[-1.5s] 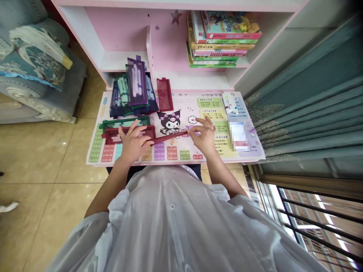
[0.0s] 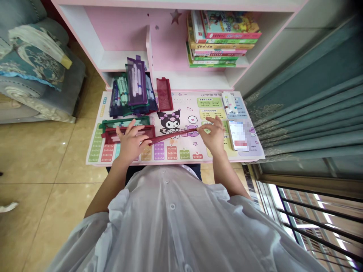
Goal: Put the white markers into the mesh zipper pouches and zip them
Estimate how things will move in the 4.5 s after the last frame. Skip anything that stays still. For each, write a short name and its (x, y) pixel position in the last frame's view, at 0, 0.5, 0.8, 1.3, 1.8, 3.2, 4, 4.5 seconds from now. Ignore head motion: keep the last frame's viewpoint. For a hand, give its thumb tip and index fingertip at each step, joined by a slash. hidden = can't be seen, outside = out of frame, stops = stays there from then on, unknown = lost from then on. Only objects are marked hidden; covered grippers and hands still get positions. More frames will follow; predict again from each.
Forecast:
white marker: hidden hidden hidden hidden hidden hidden (223, 101) (179, 123)
left hand: (150, 139)/(149, 141) (152, 140)/(150, 142) (155, 142)/(153, 144) (168, 148)/(163, 150) (166, 138)/(163, 142) (164, 134)/(162, 141) (167, 136)/(166, 142) (169, 135)/(167, 141)
right hand: (198, 128)/(199, 132) (200, 127)/(200, 131) (198, 127)/(200, 130) (178, 135)/(180, 139) (174, 140)/(175, 145) (225, 107)/(229, 105) (222, 109)/(225, 108) (186, 134)/(187, 137)

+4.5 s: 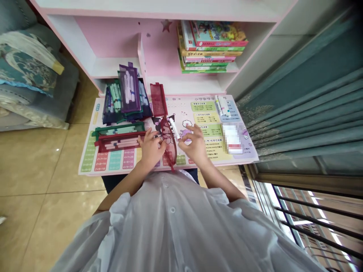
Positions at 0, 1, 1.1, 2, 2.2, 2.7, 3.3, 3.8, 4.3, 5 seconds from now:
white marker: (174, 128) (168, 139) (168, 138) (168, 139) (168, 139) hidden hidden hidden hidden hidden
white marker: (218, 106) (218, 106) (218, 106) (217, 105) (207, 108) (171, 134) (167, 138) (169, 142) stops
white marker: hidden hidden hidden hidden hidden hidden hidden hidden (219, 106) (210, 107)
right hand: (181, 140)/(182, 143) (203, 117)/(203, 118) (213, 113)/(214, 113) (216, 114)/(218, 112) (208, 118)/(208, 120) (174, 148)/(176, 152) (167, 149)/(170, 148) (199, 120)/(199, 121) (224, 112)/(229, 109) (212, 118)/(212, 119)

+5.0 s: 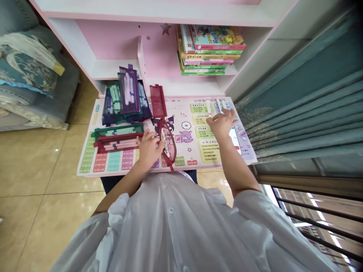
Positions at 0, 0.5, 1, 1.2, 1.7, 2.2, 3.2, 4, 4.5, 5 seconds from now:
red mesh zipper pouch: (167, 142) (167, 143) (165, 143) (164, 142) (167, 147) (171, 144) (163, 147) stops
white marker: (209, 109) (169, 140) (164, 143) (163, 144) (167, 145) hidden hidden hidden hidden hidden
left hand: (162, 141)/(160, 148) (161, 141)/(160, 146) (158, 142)/(160, 145) (156, 142)/(159, 144) (159, 141)/(162, 146) (169, 137)/(169, 140) (179, 140)/(180, 143) (175, 142)/(176, 146) (173, 143)/(174, 146) (171, 143)/(171, 147)
right hand: (210, 120)/(211, 121) (174, 150)/(178, 154) (168, 150)/(169, 150) (178, 137)/(176, 136) (185, 136)/(184, 133) (184, 141)/(185, 141) (184, 144)/(182, 144) stops

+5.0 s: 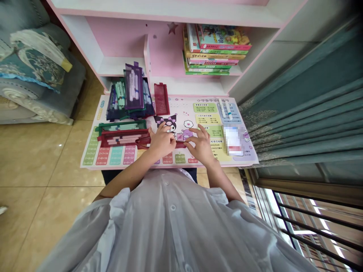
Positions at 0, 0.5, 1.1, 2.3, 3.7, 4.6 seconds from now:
red mesh zipper pouch: (163, 144) (162, 144) (163, 145) (168, 144) (170, 143) (170, 143)
left hand: (172, 140)/(173, 144) (171, 141)/(171, 144) (168, 141)/(169, 144) (160, 140)/(160, 144) (152, 140)/(153, 144) (146, 138)/(146, 141)
right hand: (185, 142)/(185, 144) (185, 142)/(186, 144) (186, 142)/(186, 144) (189, 141)/(189, 143) (192, 141)/(192, 143) (195, 141)/(195, 142)

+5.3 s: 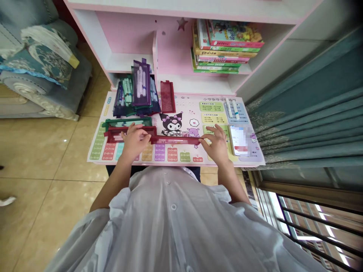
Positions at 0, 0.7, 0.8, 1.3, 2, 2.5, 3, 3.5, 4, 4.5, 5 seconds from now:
red mesh zipper pouch: (175, 141) (172, 142) (167, 139) (130, 129) stops
red mesh zipper pouch: (167, 97) (167, 97) (167, 97) (167, 97) (167, 97) (168, 98) (177, 105) (178, 128) (177, 139) (175, 143) (181, 142)
white marker: hidden (172, 143) (166, 140) (129, 129) stops
left hand: (149, 136)/(148, 138) (146, 138)/(144, 140) (141, 136)/(140, 138) (105, 123)/(104, 127) (110, 122)/(107, 123) (124, 129)/(121, 126) (145, 134)/(143, 131) (157, 131)/(151, 122) (152, 134)/(150, 130) (155, 146)/(154, 146) (157, 148)/(158, 149)
right hand: (200, 139)/(200, 140) (195, 140)/(197, 143) (191, 138)/(194, 141) (153, 123)/(157, 126) (163, 111)/(166, 113) (172, 108)/(180, 106) (186, 110)/(187, 114) (203, 134)/(205, 138) (196, 139)/(200, 142) (191, 139)/(194, 140) (155, 144)/(158, 147)

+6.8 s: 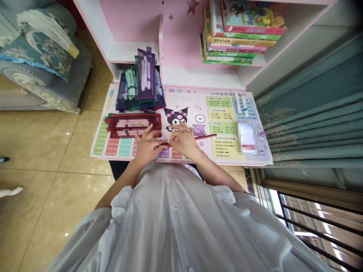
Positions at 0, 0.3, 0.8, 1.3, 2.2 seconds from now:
left hand: (167, 145)/(165, 144) (166, 144)/(164, 144) (164, 143)/(162, 143) (163, 143)/(160, 143) (160, 142)/(158, 142)
right hand: (169, 141)/(172, 145) (172, 140)/(173, 144) (174, 139)/(176, 143) (177, 138)/(179, 142) (182, 136)/(184, 140)

